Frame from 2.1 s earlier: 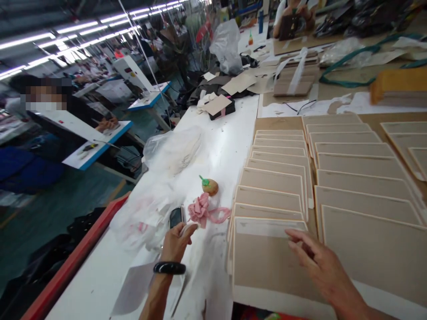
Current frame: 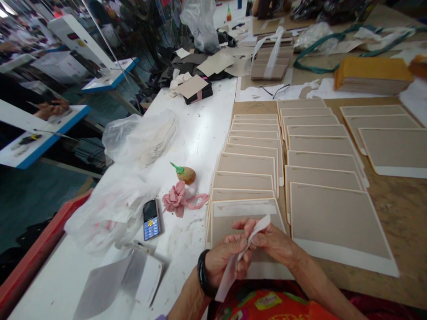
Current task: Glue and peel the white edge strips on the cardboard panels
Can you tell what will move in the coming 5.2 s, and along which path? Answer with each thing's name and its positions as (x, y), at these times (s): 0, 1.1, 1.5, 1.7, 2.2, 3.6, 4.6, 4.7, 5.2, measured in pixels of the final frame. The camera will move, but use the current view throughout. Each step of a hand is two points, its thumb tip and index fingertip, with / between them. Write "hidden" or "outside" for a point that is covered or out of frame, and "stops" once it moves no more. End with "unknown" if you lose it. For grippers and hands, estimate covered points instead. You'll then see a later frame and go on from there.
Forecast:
white edge strip: (239, 254) (297, 259) (298, 266) (303, 265) (287, 266) (237, 200) (241, 197) stops
cardboard panel with two white edges: (248, 233) (246, 241) (247, 248) stops
left hand: (247, 240)/(253, 248) (211, 239)/(208, 227) (210, 246)/(209, 237) (208, 245)/(203, 234) (267, 238)/(263, 227) (229, 217)/(236, 205) (234, 218)/(234, 199) stops
right hand: (252, 240)/(248, 237) (292, 245)/(281, 240) (291, 255)/(282, 251) (294, 255)/(291, 257) (275, 257)/(276, 265) (251, 199)/(258, 208) (265, 197)/(265, 201) (265, 197)/(267, 201) (265, 196)/(269, 198)

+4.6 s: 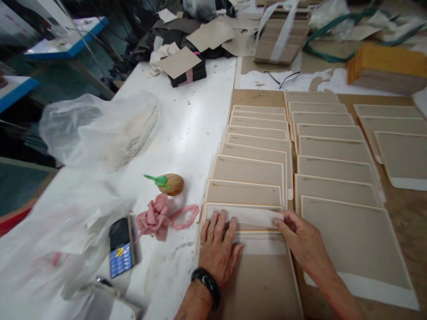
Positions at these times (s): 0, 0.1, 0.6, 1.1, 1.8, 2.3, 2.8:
left hand: (236, 242)/(237, 219) (236, 242)/(238, 219) (237, 243)/(236, 219) (237, 241)/(237, 218) (241, 245)/(237, 219) (230, 239)/(229, 216) (250, 252)/(247, 218)
right hand: (278, 219)/(276, 222) (278, 218)/(278, 222) (277, 216)/(280, 216) (277, 215)/(283, 215) (287, 216)/(288, 214) (257, 234)/(257, 216) (259, 234)/(257, 217)

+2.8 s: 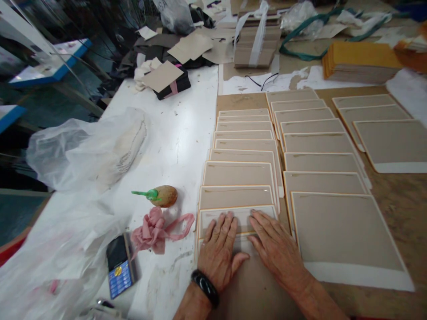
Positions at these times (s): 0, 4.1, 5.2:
white edge strip: (238, 219) hidden outside

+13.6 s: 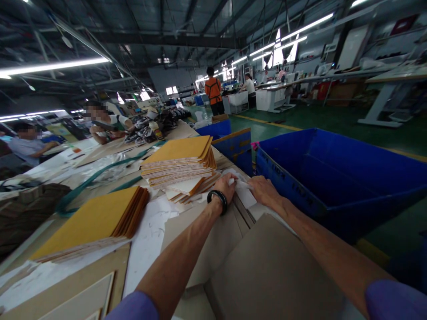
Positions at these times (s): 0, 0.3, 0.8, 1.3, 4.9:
bunch of white strips: (239, 187) (232, 175) (224, 175) (207, 180) hidden
left hand: (239, 181)/(237, 181) (232, 167)/(230, 166) (231, 171)/(228, 166) (213, 174)/(217, 173) unknown
right hand: (246, 191)/(247, 189) (228, 179)/(226, 178) (229, 172)/(223, 172) (208, 189)/(205, 182) (259, 202)/(258, 198)

